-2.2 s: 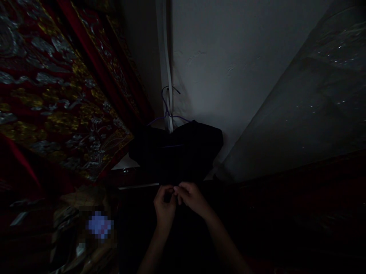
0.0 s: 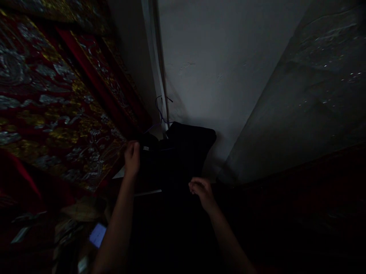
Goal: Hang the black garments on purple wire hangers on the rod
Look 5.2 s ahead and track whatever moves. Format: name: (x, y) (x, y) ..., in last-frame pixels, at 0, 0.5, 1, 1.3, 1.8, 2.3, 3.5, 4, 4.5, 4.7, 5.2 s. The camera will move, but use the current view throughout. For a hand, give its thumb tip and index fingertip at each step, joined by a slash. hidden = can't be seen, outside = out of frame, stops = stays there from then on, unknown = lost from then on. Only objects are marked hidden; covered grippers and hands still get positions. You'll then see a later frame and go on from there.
black garment: (174, 164) (173, 166) (171, 176) (177, 204) (183, 215) (172, 190) (178, 171) (180, 175) (179, 170) (179, 160) (173, 192)
purple wire hanger: (166, 132) (166, 132) (166, 132) (166, 132) (166, 132) (166, 132) (172, 130) (166, 133) (164, 132) (146, 126) (157, 182)
left hand: (137, 144)/(139, 149) (135, 150)/(132, 152) (150, 180)/(148, 181) (174, 179)/(167, 189) (167, 216)/(166, 221) (159, 210)/(154, 214) (140, 145)/(144, 144) (134, 137)/(137, 134) (137, 138)/(138, 136) (134, 133)/(135, 133) (181, 158)/(188, 164)
right hand: (189, 184)/(191, 192) (179, 188)/(184, 196) (178, 183)/(179, 192) (168, 198)/(165, 187) (194, 200)/(186, 193) (174, 150)/(173, 152) (212, 132)/(210, 128) unknown

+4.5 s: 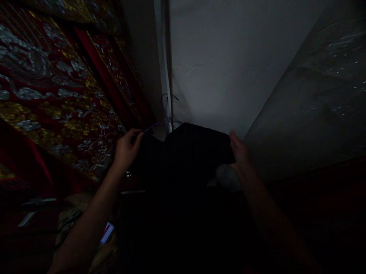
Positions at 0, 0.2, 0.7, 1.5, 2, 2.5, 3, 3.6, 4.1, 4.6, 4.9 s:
black garment: (180, 167) (182, 158) (174, 188) (174, 159) (174, 169) (168, 171) (174, 166) (175, 168) (174, 172) (171, 162) (180, 162)
purple wire hanger: (169, 129) (152, 122) (160, 176) (174, 120) (175, 133) stops
left hand: (142, 134)/(143, 133) (140, 129)/(140, 129) (183, 155)/(190, 162) (135, 163)/(142, 160) (150, 176)/(145, 174) (153, 184)/(149, 180) (177, 197)/(176, 193) (181, 189)/(180, 192) (174, 148)/(177, 145) (128, 155)/(129, 160) (153, 173)/(152, 175)
right hand: (225, 130)/(209, 132) (221, 119)/(204, 124) (181, 160)/(180, 148) (220, 127)/(218, 132) (217, 171)/(217, 170) unknown

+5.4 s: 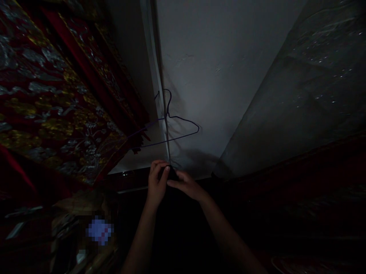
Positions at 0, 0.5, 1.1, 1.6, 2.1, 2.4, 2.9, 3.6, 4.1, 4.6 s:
black garment: (172, 194) (175, 180) (173, 181) (184, 171) (179, 166) (173, 167) (173, 191) (170, 187) (167, 158) (170, 161)
purple wire hanger: (166, 129) (166, 129) (181, 132) (171, 128) (168, 126) (167, 129) (162, 146) (139, 158) (163, 120) (161, 128)
left hand: (169, 168)/(171, 167) (155, 188)/(156, 189) (144, 146)/(147, 140) (138, 137)/(141, 135) (146, 146)/(146, 140) (155, 149)/(154, 141) (157, 148)/(163, 142) (131, 146)/(129, 144) (162, 167)/(163, 156) (168, 187)/(159, 177)
right hand: (169, 182)/(166, 178) (176, 142)/(172, 141) (188, 152)/(189, 156) (222, 135)/(219, 135) (196, 134)/(188, 134) (186, 153)/(181, 152) (189, 197)/(182, 190) (190, 150)/(188, 155) (214, 121)/(209, 124) (202, 164)/(203, 162)

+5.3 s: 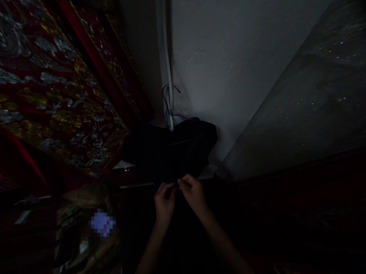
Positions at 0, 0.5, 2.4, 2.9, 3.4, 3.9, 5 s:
black garment: (172, 160) (170, 161) (168, 160) (177, 195) (181, 181) (166, 180) (170, 176)
purple wire hanger: (171, 124) (171, 124) (171, 124) (171, 124) (171, 124) (178, 130) (174, 131)
left hand: (174, 189)/(176, 187) (176, 188)/(176, 190) (127, 167)/(128, 175) (173, 168)/(174, 170) (165, 188)/(167, 181) (130, 164)/(134, 163) (139, 133)/(145, 128)
right hand: (179, 180)/(181, 186) (179, 156)/(180, 161) (178, 167)/(182, 174) (174, 175)/(171, 169) (183, 144)/(177, 136) (187, 145)/(189, 151) (195, 149)/(188, 139)

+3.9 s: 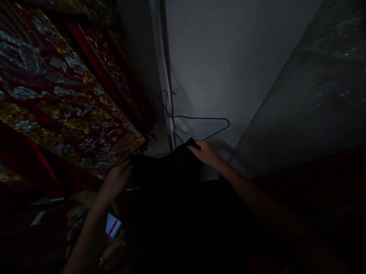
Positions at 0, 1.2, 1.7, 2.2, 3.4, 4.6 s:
black garment: (169, 181) (172, 177) (183, 164) (182, 161) (181, 156) (173, 155)
purple wire hanger: (176, 132) (173, 133) (168, 127) (169, 126) (185, 119) (173, 120)
left hand: (134, 166)/(138, 165) (141, 136)/(147, 132) (141, 133)/(144, 130) (145, 135)/(144, 132) (132, 149)/(145, 151) (154, 166)/(150, 162)
right hand: (188, 146)/(191, 152) (195, 150)/(188, 141) (211, 123)/(210, 132) (221, 123)/(205, 128) (232, 124)/(227, 126) (228, 124)/(221, 126)

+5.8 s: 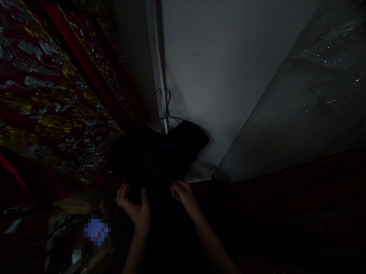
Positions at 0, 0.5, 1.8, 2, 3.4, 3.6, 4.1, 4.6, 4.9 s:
black garment: (161, 161) (167, 160) (161, 160) (168, 161) (168, 173) (167, 177) (182, 167) (180, 162) (185, 153)
purple wire hanger: (167, 126) (167, 126) (167, 126) (167, 126) (178, 128) (176, 133) (170, 127) (169, 125) (177, 110)
left hand: (144, 188)/(127, 185) (169, 189)/(168, 185) unknown
right hand: (171, 182)/(173, 190) (170, 186)/(172, 195) (166, 169)/(167, 177) (169, 173)/(171, 182) (188, 148)/(188, 148) (186, 156)/(181, 155) (217, 132)/(216, 134) (226, 129)/(210, 133) (244, 118)/(228, 124)

